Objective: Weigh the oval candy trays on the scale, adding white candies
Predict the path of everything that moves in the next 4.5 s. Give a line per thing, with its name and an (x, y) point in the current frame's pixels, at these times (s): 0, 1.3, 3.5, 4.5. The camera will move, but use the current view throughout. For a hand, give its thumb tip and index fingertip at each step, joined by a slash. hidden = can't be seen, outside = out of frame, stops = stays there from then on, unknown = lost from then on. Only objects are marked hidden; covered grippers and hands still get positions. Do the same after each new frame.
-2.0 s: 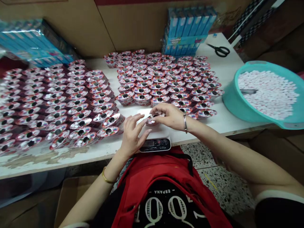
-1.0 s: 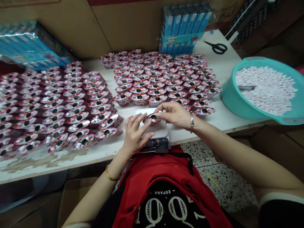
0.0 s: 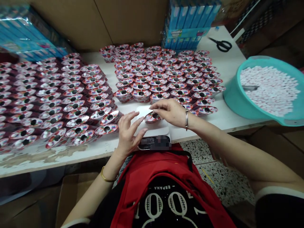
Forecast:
oval red candy tray: (153, 117) (106, 58) stops
oval red candy tray: (90, 68) (90, 68) (84, 63) (152, 119)
handful of small white candies: hidden (177, 117) hidden (180, 144)
left hand: (145, 129)/(144, 118) (138, 125)/(138, 117) (78, 58)/(82, 58) (131, 123)/(132, 118)
right hand: (153, 110)/(150, 112) (169, 105)/(166, 107) unknown

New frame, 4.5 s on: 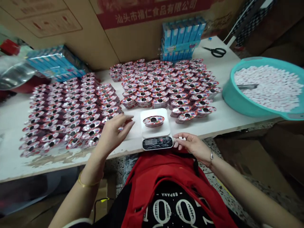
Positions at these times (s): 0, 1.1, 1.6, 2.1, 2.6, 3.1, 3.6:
handful of small white candies: (180, 141) (232, 77) (229, 81) (226, 84) (154, 116) (168, 115) (180, 136)
left hand: (134, 122)/(135, 119) (136, 137)/(137, 135) (137, 137)/(138, 135) (136, 137)/(137, 135) (136, 137)/(137, 135) (136, 137)/(137, 135) (152, 129)/(147, 113)
right hand: (176, 139)/(174, 137) (218, 79)/(221, 77) (240, 98)/(243, 98) (223, 80)/(224, 83) (153, 119)/(153, 118) (165, 113)/(164, 111) (178, 130)/(176, 129)

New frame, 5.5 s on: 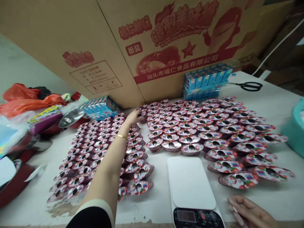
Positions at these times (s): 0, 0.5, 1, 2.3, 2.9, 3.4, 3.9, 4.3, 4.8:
oval red candy tray: hidden (130, 125) (196, 183) (191, 186) (200, 184) (200, 184) (200, 184) (195, 190) (195, 190)
handful of small white candies: hidden (236, 210) (246, 221) hidden hidden hidden hidden (200, 183) (212, 180)
left hand: (142, 117)/(142, 112) (128, 124)/(130, 124) (188, 175)/(185, 176) (167, 200)/(168, 194) (203, 205)/(209, 189) (187, 194)/(191, 181) (166, 200)/(167, 192) stops

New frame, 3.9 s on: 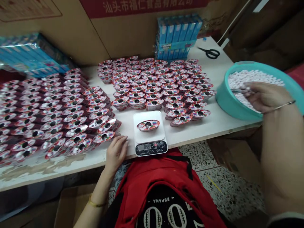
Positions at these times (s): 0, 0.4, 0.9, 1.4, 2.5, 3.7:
oval red candy tray: (148, 125) (145, 128) (145, 127) (145, 127) (100, 79) (103, 81)
oval red candy tray: (92, 91) (92, 91) (92, 91) (92, 91) hidden (149, 124)
handful of small white candies: hidden (150, 123) (156, 117) (156, 122) (187, 119) (173, 143)
left hand: (127, 143)/(128, 138) (127, 144)/(129, 140) (127, 144)/(129, 140) (128, 144)/(129, 140) (100, 81)/(100, 75) (146, 120)/(144, 123)

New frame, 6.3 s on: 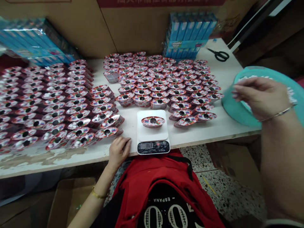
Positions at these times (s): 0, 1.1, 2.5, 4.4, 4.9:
handful of small white candies: (236, 92) (181, 139) (181, 141) hidden hidden
left hand: (130, 142)/(131, 140) (130, 143)/(131, 140) (99, 81)/(101, 78) (128, 142)/(129, 140) (130, 142)/(131, 140)
right hand: (232, 88)/(237, 87) (181, 133)/(180, 132) (180, 133)/(178, 135) (241, 91)/(242, 97) (236, 100)/(244, 103)

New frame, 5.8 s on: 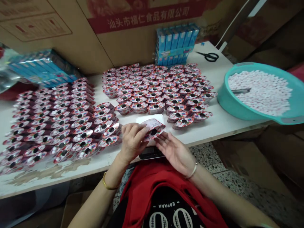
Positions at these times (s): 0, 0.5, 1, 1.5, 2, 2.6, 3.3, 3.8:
oval red candy tray: (153, 131) (150, 133) (152, 133) (149, 129) (150, 129) (148, 125) (107, 98) hidden
oval red candy tray: (102, 106) (102, 106) (102, 106) (102, 106) (102, 106) (102, 106) (102, 106) (101, 97)
few small white candies: hidden (159, 136) (161, 138) (168, 137) (179, 141) (176, 142) (174, 141) (173, 144)
left hand: (149, 134)/(149, 127) (146, 136)/(146, 128) (149, 136)/(148, 129) (151, 135)/(145, 124) (129, 127)/(128, 121) (146, 128)/(147, 117) (104, 100)/(104, 98) (91, 102)/(89, 102)
right hand: (167, 130)/(161, 130) (163, 131)/(161, 128) (163, 132)/(161, 128) (170, 134)/(170, 130) (180, 136)/(180, 134) (176, 135)/(175, 134) (173, 136)/(173, 134) (173, 136)/(171, 138)

